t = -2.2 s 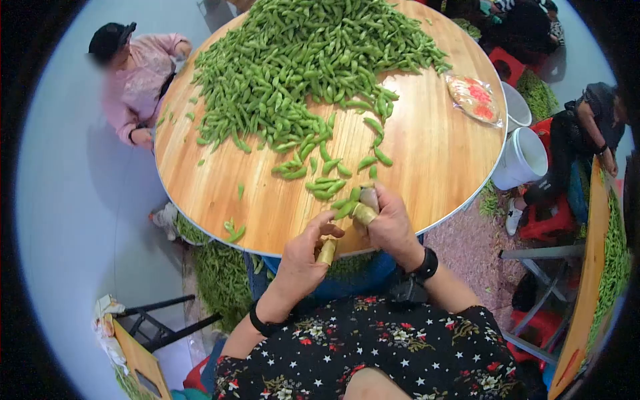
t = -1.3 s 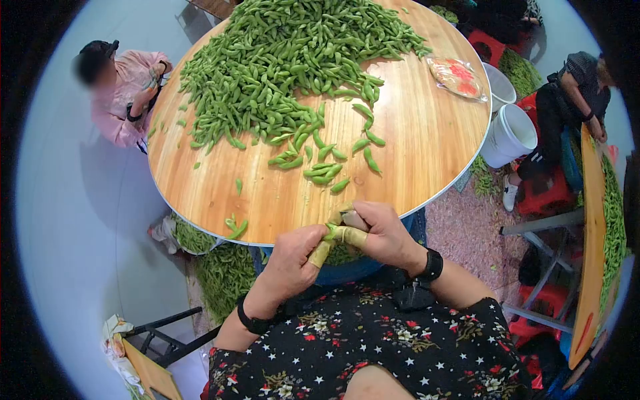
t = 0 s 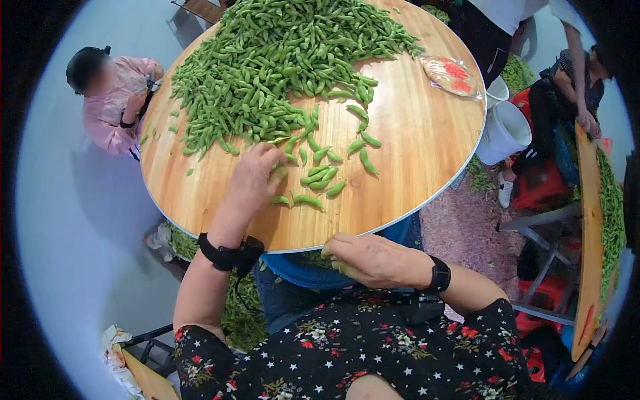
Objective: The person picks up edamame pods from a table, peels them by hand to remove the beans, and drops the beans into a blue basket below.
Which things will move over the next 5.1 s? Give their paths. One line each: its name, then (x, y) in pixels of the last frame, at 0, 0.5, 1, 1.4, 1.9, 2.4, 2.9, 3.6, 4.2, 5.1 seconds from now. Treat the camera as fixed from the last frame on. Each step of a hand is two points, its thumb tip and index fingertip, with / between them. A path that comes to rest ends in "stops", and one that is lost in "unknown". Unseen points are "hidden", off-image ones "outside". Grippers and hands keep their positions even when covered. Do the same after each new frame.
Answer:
small knife: hidden (340, 207) (339, 208) (339, 210) (338, 211) (335, 235) (347, 248) (325, 225) (327, 218) (345, 243)
green edamame pod: (277, 172) (317, 203) (322, 224) (326, 252) (328, 221) (326, 241) (255, 265) hidden hidden hidden
green edamame pod: (280, 201) (280, 201) (280, 201) (280, 201) (280, 201) (280, 201) (280, 201) (306, 213) (312, 211) (317, 215)
left hand: (279, 172)/(282, 161) (311, 208)/(314, 188) (309, 235)/(310, 225) (312, 259)/(316, 250) (317, 241)/(321, 223) (313, 261)/(317, 248) (253, 274)/(245, 272) (302, 219)/(302, 208) (302, 223)/(308, 201) (306, 225)/(310, 205)
right hand: (340, 267)/(337, 255) (334, 212)/(327, 212) (338, 235)/(332, 220) (334, 244)/(333, 257) (326, 222)/(324, 224) (332, 244)/(335, 237) (343, 254)/(345, 248) (321, 225)/(314, 227) (320, 221)/(313, 218) (324, 215)/(313, 213)

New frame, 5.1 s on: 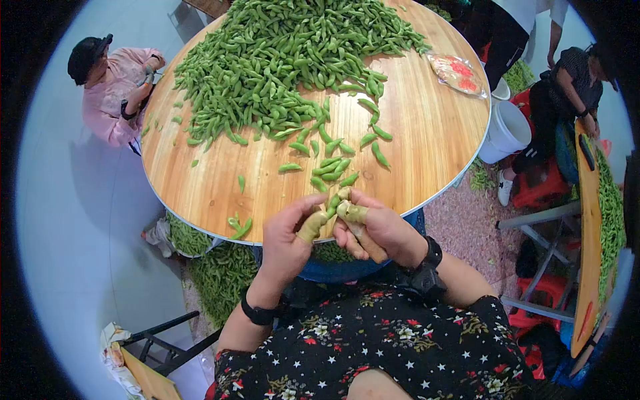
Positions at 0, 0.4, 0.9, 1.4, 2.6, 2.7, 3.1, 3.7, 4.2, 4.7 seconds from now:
small knife: (361, 234) (369, 241) (354, 240) (347, 197) (350, 211) (350, 202) (350, 199) (358, 233) (385, 234) (391, 220)
green edamame pod: (333, 205) (333, 223) (330, 203) (319, 200) (325, 218) (328, 220) (324, 214) hidden hidden hidden
left hand: (322, 215)/(326, 195) (318, 225)/(331, 211) (326, 219)/(325, 205) (317, 207)/(315, 193) (317, 227)/(318, 217) (322, 229)/(323, 219) (327, 220)/(324, 205) (280, 284)/(271, 277) (329, 237)/(324, 230) (322, 224)/(320, 214)
right hand: (341, 205)/(329, 204) (348, 215)/(333, 223) (334, 205)/(326, 210) (328, 208)/(331, 196) (330, 221)/(336, 210) (332, 216)/(333, 215) (330, 214)/(330, 209) (356, 241)/(348, 237) (377, 241)/(368, 240) (379, 230)/(370, 230)

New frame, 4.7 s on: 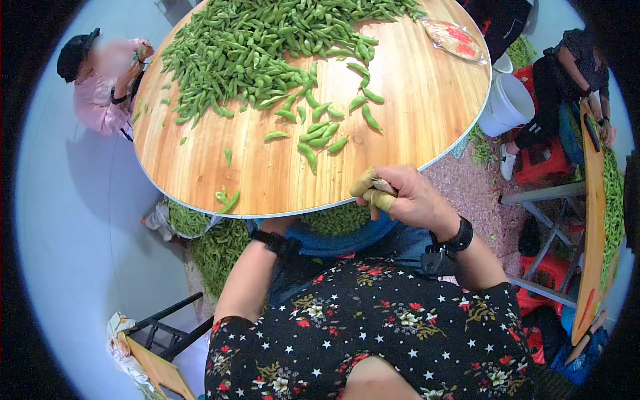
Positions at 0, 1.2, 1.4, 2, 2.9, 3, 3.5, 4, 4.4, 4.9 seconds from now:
small knife: (383, 186) (352, 148) (352, 160) (331, 158) (348, 197) (331, 165) (332, 161) (340, 221) (335, 189) (328, 146)
green edamame pod: (276, 135) (276, 135) (286, 138) (321, 151) (320, 162) (318, 163) (318, 169) hidden hidden hidden
left hand: (315, 195)/(313, 185) (261, 155)/(266, 133) (271, 141)/(280, 120) (305, 162)/(311, 148) (306, 176)/(307, 163) (305, 174)/(309, 167) (305, 184)/(311, 163) (236, 220)/(230, 207) (267, 99)/(269, 95) (292, 146)/(289, 134)
right hand: (369, 197)/(360, 197) (345, 152)/(337, 149) (346, 162)/(337, 157) (327, 156)/(316, 155) (324, 164)/(315, 166) (322, 166)/(320, 166) (318, 171)/(327, 161) (347, 229)/(333, 223) (324, 178)/(309, 171) (322, 141)/(307, 140)

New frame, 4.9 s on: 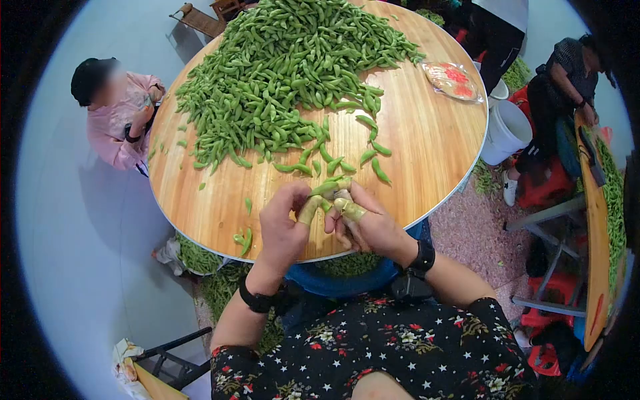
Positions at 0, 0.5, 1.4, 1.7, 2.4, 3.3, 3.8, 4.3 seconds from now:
small knife: (345, 202) (345, 208) (351, 234) (349, 224) (346, 201) (343, 190) (338, 206) (333, 224)
green edamame pod: (324, 188) (330, 195) (327, 200) (331, 205) (329, 207) (328, 186) hidden hidden
left hand: (311, 201)/(309, 190) (318, 211)/(325, 184) (317, 208)/(322, 203) (322, 217)/(323, 201) (322, 216)/(322, 198) (322, 213)/(320, 193) (227, 248)/(216, 240) (299, 233)/(303, 221)
right hand: (339, 198)/(326, 197) (339, 204)/(327, 204) (334, 208)/(328, 210) (340, 208)/(342, 195) (335, 208)/(340, 199) (328, 194)/(329, 192) (353, 271)/(350, 265) (329, 232)/(327, 226)

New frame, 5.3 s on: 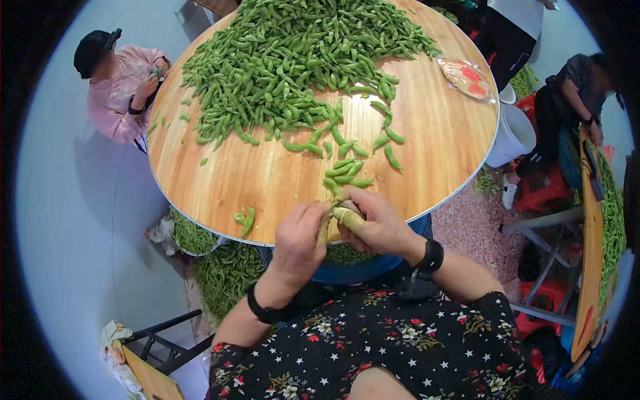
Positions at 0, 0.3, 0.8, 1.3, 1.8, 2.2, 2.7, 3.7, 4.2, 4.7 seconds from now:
small knife: (350, 208) (351, 203) (366, 265) hidden hidden hidden hidden hidden hidden (375, 182)
bunch of edamame pods: hidden hidden hidden (281, 114) (293, 109) (306, 149) (364, 123) (321, 148) (304, 171) (304, 171)
left hand: (325, 220)/(331, 207) (327, 227)/(333, 207) (246, 237)/(243, 230) (228, 257)/(213, 238) (289, 111)/(278, 93) (310, 183)/(314, 152) (377, 159)/(388, 138) (308, 187)/(298, 141) (262, 169)/(261, 148) (280, 134)/(285, 126)
right hand: (335, 216)/(334, 221) (341, 207)/(342, 210) (366, 269)/(366, 263) (342, 291)/(340, 286) (330, 306)/(330, 302) (334, 311)/(333, 306) (367, 277)/(366, 273) (351, 157)/(343, 132) (361, 164)/(356, 145) (374, 186)/(366, 176)

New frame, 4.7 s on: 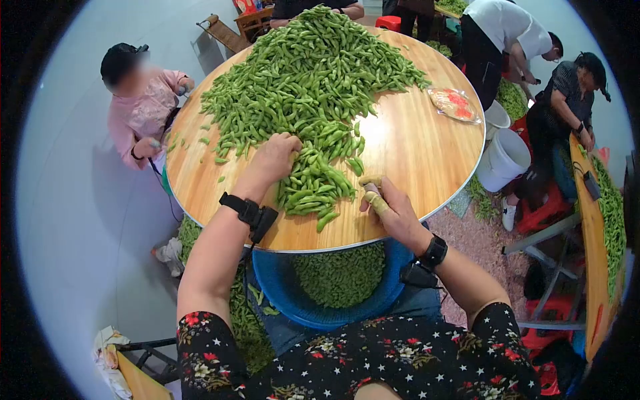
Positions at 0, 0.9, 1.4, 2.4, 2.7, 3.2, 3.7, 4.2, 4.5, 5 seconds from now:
small knife: (372, 191) (343, 253) (368, 286) (363, 254) (359, 263) (353, 261) (348, 258) (342, 256) (346, 258) (364, 285)
green edamame pod: hidden (331, 244) (337, 265) (347, 272) hidden hidden hidden hidden hidden hidden
green edamame pod: hidden hidden hidden hidden hidden hidden hidden (327, 250) (330, 251) (337, 261)
left hand: (291, 156)/(296, 149) (321, 256)/(326, 238) (325, 269)/(334, 257) (341, 278)/(344, 279) (332, 275)/(332, 272) (264, 288)/(261, 281) (272, 191)/(274, 180) (324, 266)/(323, 253) (322, 265)/(323, 247) (328, 274)/(331, 254)
right hand: (370, 194)/(364, 187) (340, 256)/(332, 254) (347, 264)/(341, 270) (354, 268)/(349, 265) (347, 273)/(347, 265) (347, 280)/(344, 276) (347, 274)/(333, 269) (336, 260)/(335, 265) (342, 259)/(337, 260) (344, 263)/(338, 267)

